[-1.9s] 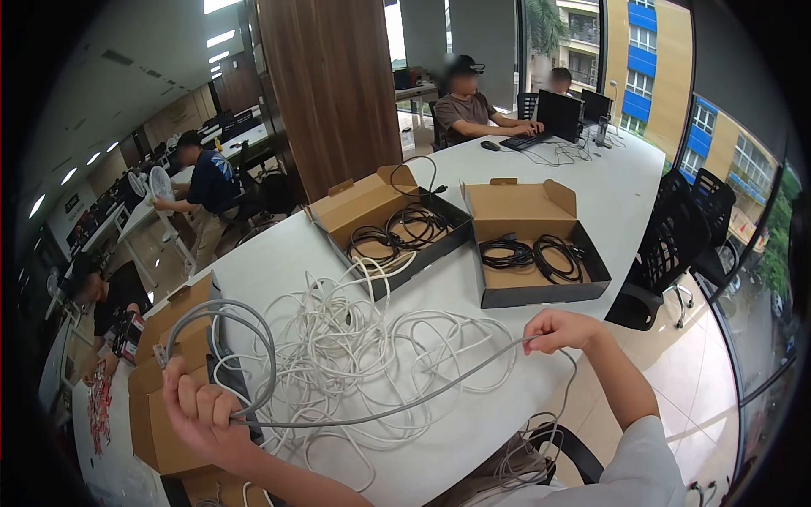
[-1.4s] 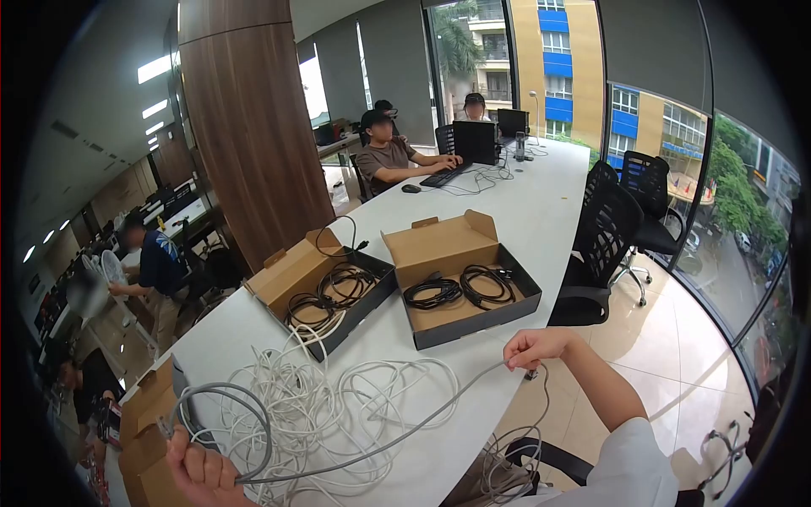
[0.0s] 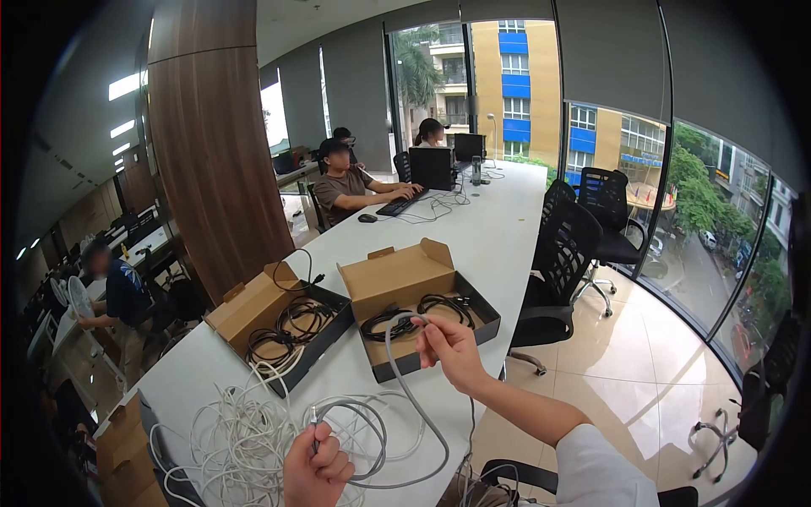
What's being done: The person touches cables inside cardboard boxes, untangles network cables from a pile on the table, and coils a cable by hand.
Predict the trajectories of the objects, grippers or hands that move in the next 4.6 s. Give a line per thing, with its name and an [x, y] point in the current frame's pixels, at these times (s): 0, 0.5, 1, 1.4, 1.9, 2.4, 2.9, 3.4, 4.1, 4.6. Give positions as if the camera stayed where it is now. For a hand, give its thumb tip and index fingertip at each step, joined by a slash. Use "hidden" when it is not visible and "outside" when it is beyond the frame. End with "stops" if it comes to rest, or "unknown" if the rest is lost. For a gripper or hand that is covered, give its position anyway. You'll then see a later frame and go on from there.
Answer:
gray network cable: [378, 437] [403, 437] [348, 436] [337, 483] [307, 506] outside [317, 497] [302, 477] [216, 475] [202, 497]
left hand: [306, 427]/[315, 438] [302, 444]/[308, 465] [318, 431]/[324, 448] [259, 427]/[299, 429] [281, 419]/[333, 433] [294, 424]/[285, 397] [257, 411]/[292, 418] [216, 419]/[249, 428] [137, 483]/[146, 460] unknown
right hand: [428, 328]/[412, 321] [414, 363]/[396, 365] [368, 395]/[358, 402] [357, 455]/[349, 458] [340, 396]/[332, 394] [362, 399]/[359, 395] [352, 414]/[351, 407] [366, 460]/[354, 444] [435, 474]/[439, 469] [480, 475]/[479, 469]

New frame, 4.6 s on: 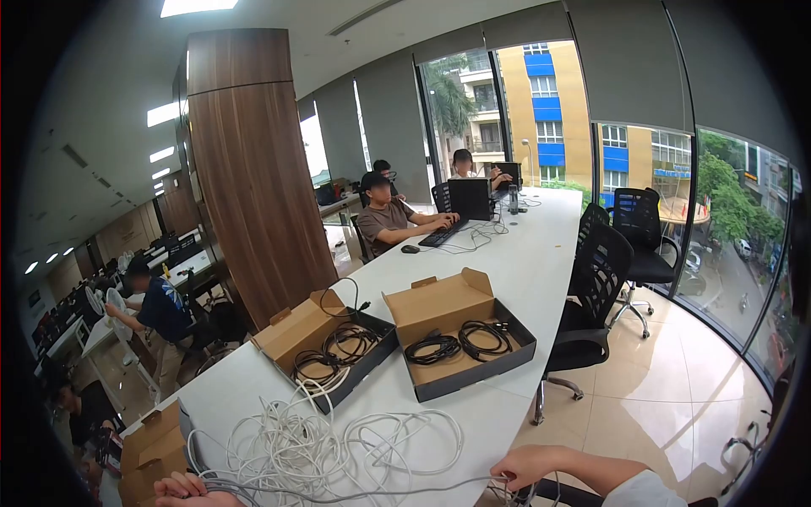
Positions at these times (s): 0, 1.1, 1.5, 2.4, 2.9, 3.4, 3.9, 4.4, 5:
gray network cable: [241, 491] outside [282, 498] [354, 483] [387, 470] [351, 450] [387, 467] [372, 428] [374, 431]
left hand: [154, 498]/[169, 485] [174, 477]/[192, 462] [209, 449]/[230, 443] [373, 424]/[390, 433] [375, 421]/[377, 418] [317, 418]/[315, 418] [349, 451]/[338, 446] [311, 426]/[327, 431] [339, 419]/[353, 422]
right hand: [510, 486]/[509, 481] [498, 445]/[492, 440] [463, 483]/[452, 483] [325, 326]/[337, 320] [352, 335]/[357, 339] [376, 322]/[365, 322] [389, 297]/[374, 299] [399, 267]/[380, 265] [334, 325]/[309, 325]

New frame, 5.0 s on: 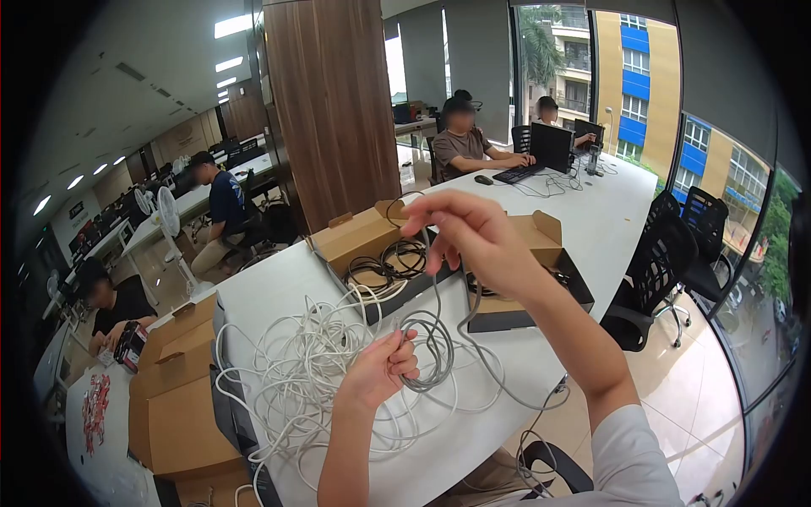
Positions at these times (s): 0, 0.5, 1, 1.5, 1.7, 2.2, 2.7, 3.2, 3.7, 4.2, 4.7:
gray network cable: [441, 349] [391, 333] [385, 325] [396, 328] [392, 308] [417, 338] [418, 342] [423, 347] [387, 337] [302, 338] [338, 367]
left hand: [397, 330]/[412, 336] [337, 324]/[348, 332] [351, 338]/[358, 345] [365, 332]/[371, 341] [375, 328]/[382, 333] [359, 316]/[381, 325] [384, 341]/[374, 322] [370, 328]/[375, 325] [312, 320]/[322, 316] [211, 340]/[215, 340] [217, 357]/[230, 370]
right hand: [438, 216]/[408, 212] [462, 232]/[445, 212] [488, 215]/[467, 199] [462, 296]/[439, 284] [444, 352]/[418, 338] [405, 446]/[372, 434] [397, 463]/[377, 457] [395, 459]/[375, 452] [419, 447]/[380, 424] [461, 448]/[455, 448] [535, 348]/[535, 361]

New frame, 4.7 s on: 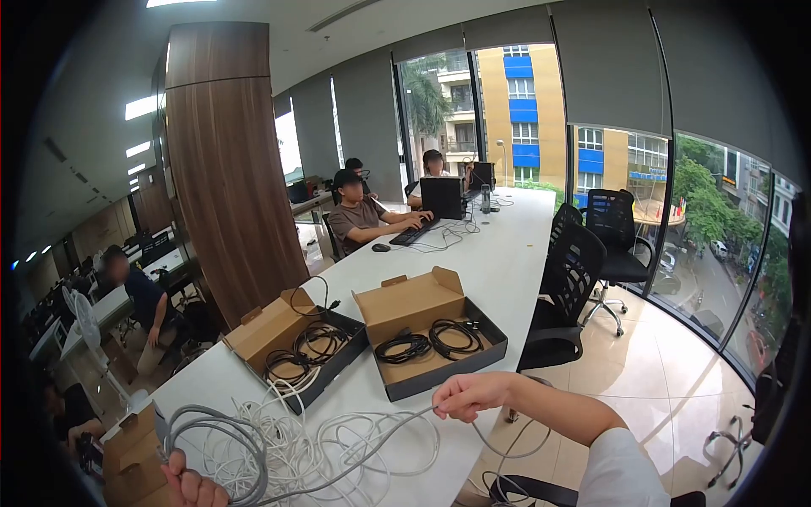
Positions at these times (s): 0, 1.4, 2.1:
gray network cable: [257, 463] [365, 416] [326, 423]
left hand: [161, 465]/[174, 474] [364, 438]/[370, 444] [310, 429]/[320, 426]
right hand: [440, 408]/[446, 419] [390, 394]/[366, 390] [372, 473]/[332, 454]

